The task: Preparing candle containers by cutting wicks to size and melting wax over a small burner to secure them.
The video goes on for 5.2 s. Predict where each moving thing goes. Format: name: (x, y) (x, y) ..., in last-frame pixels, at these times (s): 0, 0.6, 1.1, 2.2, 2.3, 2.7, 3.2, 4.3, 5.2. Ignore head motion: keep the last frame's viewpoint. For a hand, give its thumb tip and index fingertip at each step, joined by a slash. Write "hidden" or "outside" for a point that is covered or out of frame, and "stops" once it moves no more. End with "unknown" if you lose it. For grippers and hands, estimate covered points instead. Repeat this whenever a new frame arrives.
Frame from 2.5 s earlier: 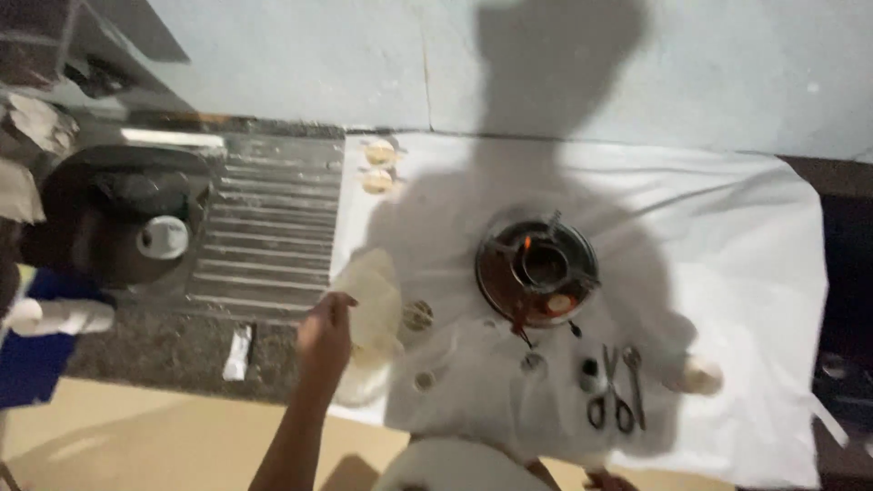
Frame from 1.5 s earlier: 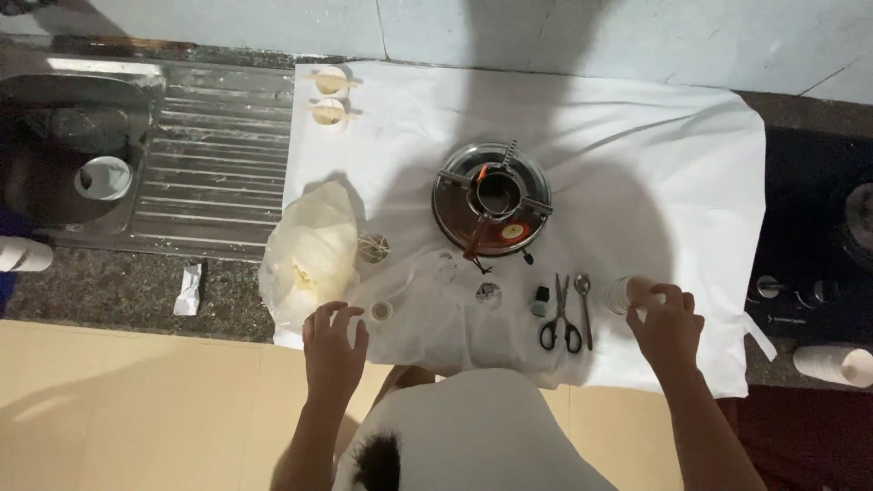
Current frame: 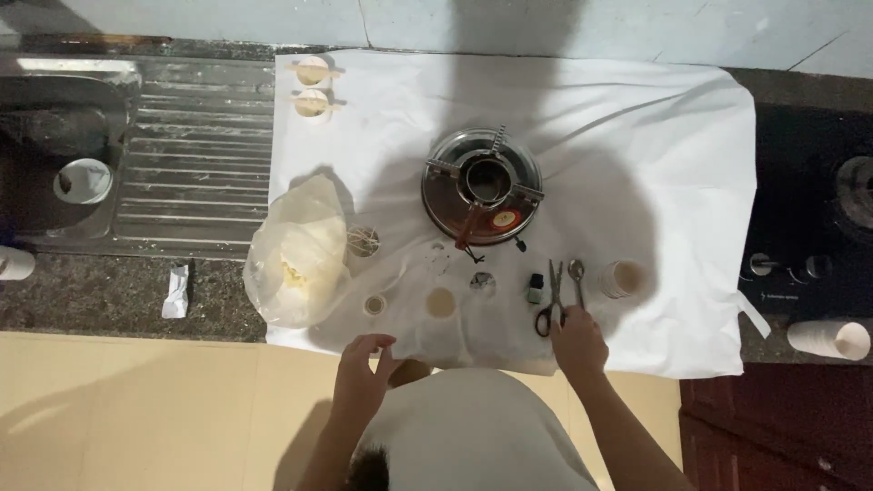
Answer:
black-handled scissors: (554, 303) (555, 298) (561, 317) (311, 285) (307, 284) (305, 280) (301, 276) (307, 279) (311, 282)
plastic bag of pale wax: (299, 255) (299, 255) (299, 255) (302, 249) (302, 248) (294, 237) (306, 240) stops
left hand: (387, 350)/(394, 344) (378, 359)/(386, 351) (349, 361)/(360, 355) (260, 282)/(260, 269) (278, 288)/(261, 260) (222, 236)/(249, 244) (280, 284)/(256, 281) (254, 263)/(248, 271) (255, 271)/(253, 275)
right hand: (550, 318)/(563, 318) (548, 327)/(568, 315) (560, 324)/(558, 329) (334, 305)/(335, 300) (331, 303)/(330, 302) (324, 301)/(324, 304) (324, 296)/(322, 300) (324, 287)/(322, 287) (325, 292)/(317, 277)

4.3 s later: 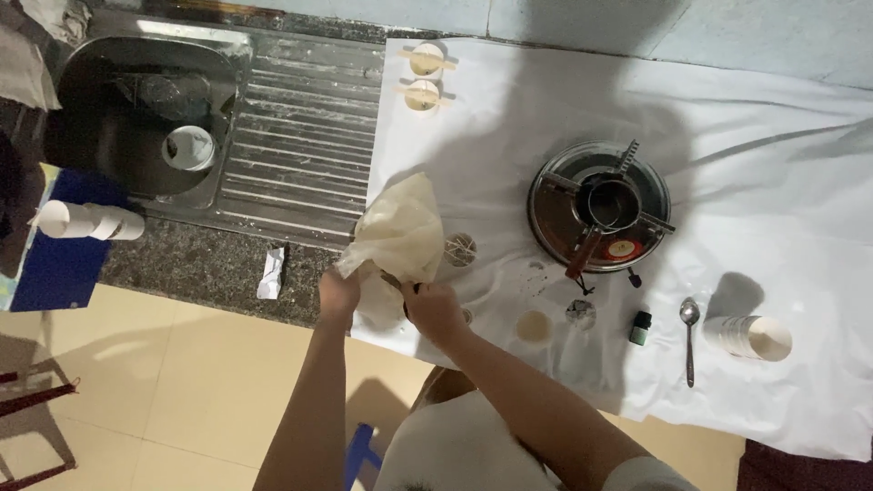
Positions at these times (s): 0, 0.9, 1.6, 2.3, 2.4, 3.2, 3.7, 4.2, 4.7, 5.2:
black-handled scissors: (397, 284) (399, 286) (408, 292) (483, 315) (511, 308) (646, 253) (653, 249) (666, 256) (686, 347) (690, 367)
plastic bag of pale wax: (398, 241) (397, 243) (398, 245) (392, 260) (388, 263) (384, 263) (384, 263) (384, 259) (393, 267) (388, 265)
small chunk of wax: hidden hidden hidden (440, 270) (470, 261) (614, 203) (602, 210) (611, 207) stops
left hand: (354, 266)/(344, 271) (350, 271)/(346, 272) (353, 279)/(340, 261) (352, 310)/(312, 280) (353, 315)/(313, 284) (365, 348)/(327, 315) (362, 350)/(333, 322) (355, 343)/(336, 327) (392, 355)/(367, 325) (534, 407)/(530, 370)
right hand: (418, 299)/(416, 298) (416, 301)/(411, 286) (422, 308)/(416, 290) (492, 337)/(493, 309) (520, 334)/(525, 304) (640, 277)/(657, 258) (659, 235)/(643, 252) (665, 285)/(667, 266) (671, 371)/(689, 353) (682, 390)/(694, 384)

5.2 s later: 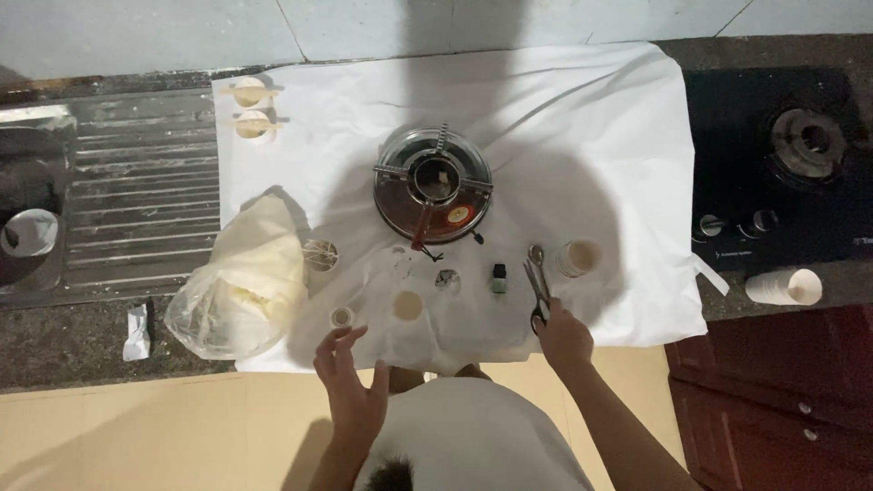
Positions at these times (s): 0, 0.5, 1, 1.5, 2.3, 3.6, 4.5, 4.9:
black-handled scissors: (539, 297) (522, 311) stops
metal spoon: (539, 266) (539, 266) (545, 274) (539, 272) (463, 188) (432, 187) stops
left hand: (378, 364)/(365, 332) (374, 362)/(367, 334) (372, 357)/(368, 330) (395, 268)/(391, 268) (426, 257)/(425, 264) (422, 265)/(426, 268) stops
right hand: (539, 319)/(550, 311) (537, 314)/(546, 297) (549, 304)/(560, 314) (552, 299)/(560, 299) (500, 209)/(505, 215) (458, 199)/(463, 202) (451, 197)/(454, 199) (450, 199)/(452, 200)

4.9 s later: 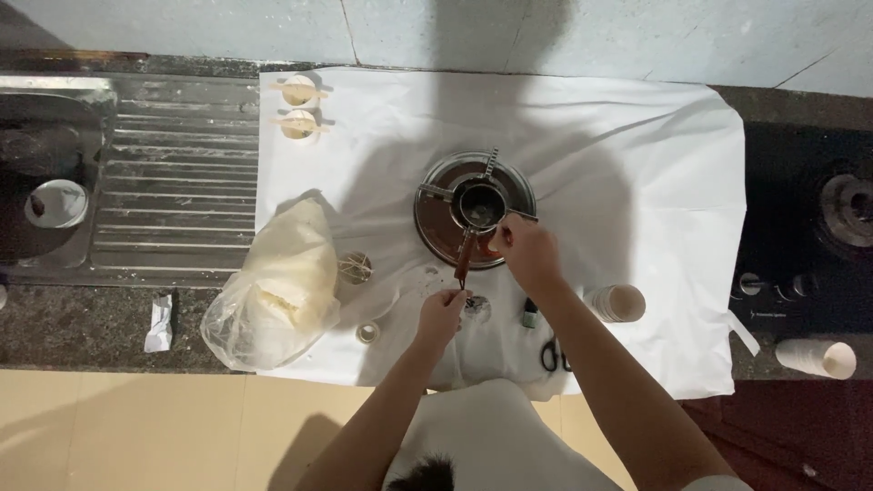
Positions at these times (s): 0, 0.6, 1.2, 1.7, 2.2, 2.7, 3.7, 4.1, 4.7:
right hand: (502, 230)/(504, 231) (499, 231)/(503, 233) (505, 232)/(509, 238) (504, 235)/(509, 240) (503, 238)/(507, 239) (500, 238)/(505, 240) (499, 245)/(505, 248) stops

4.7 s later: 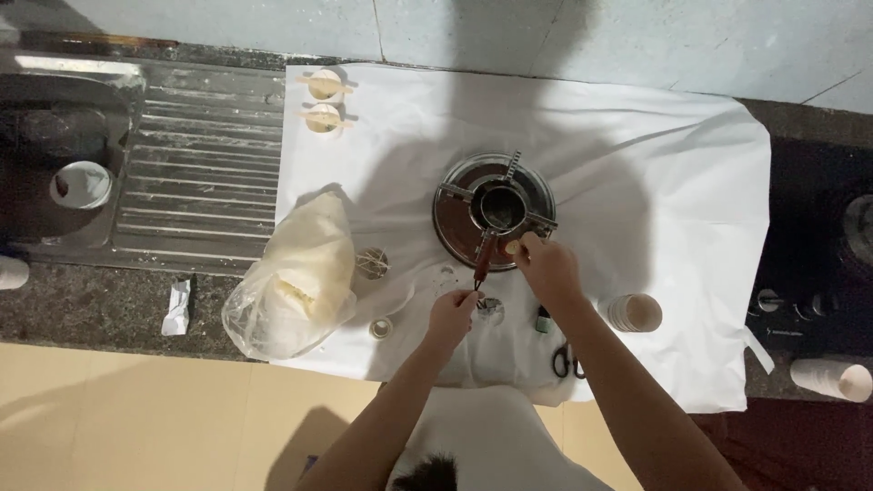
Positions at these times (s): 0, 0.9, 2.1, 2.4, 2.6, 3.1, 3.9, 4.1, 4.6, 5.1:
right hand: (524, 247)/(528, 251) (527, 243)/(532, 245) (530, 228)/(536, 230) (532, 228)/(535, 227) (534, 226)/(534, 220) (530, 224)/(531, 218) (525, 236)/(527, 233) stops

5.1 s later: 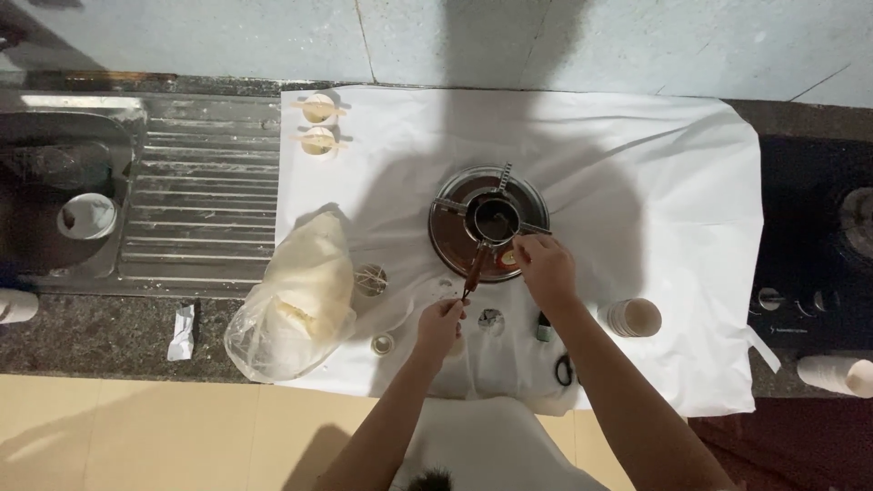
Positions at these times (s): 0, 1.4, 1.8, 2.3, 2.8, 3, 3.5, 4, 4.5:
right hand: (515, 248)/(516, 244) (510, 239)/(512, 239) (510, 235)/(512, 234) (519, 229)/(524, 231) (538, 234)/(541, 238) (539, 236)/(541, 238) (539, 232)/(540, 234) stops

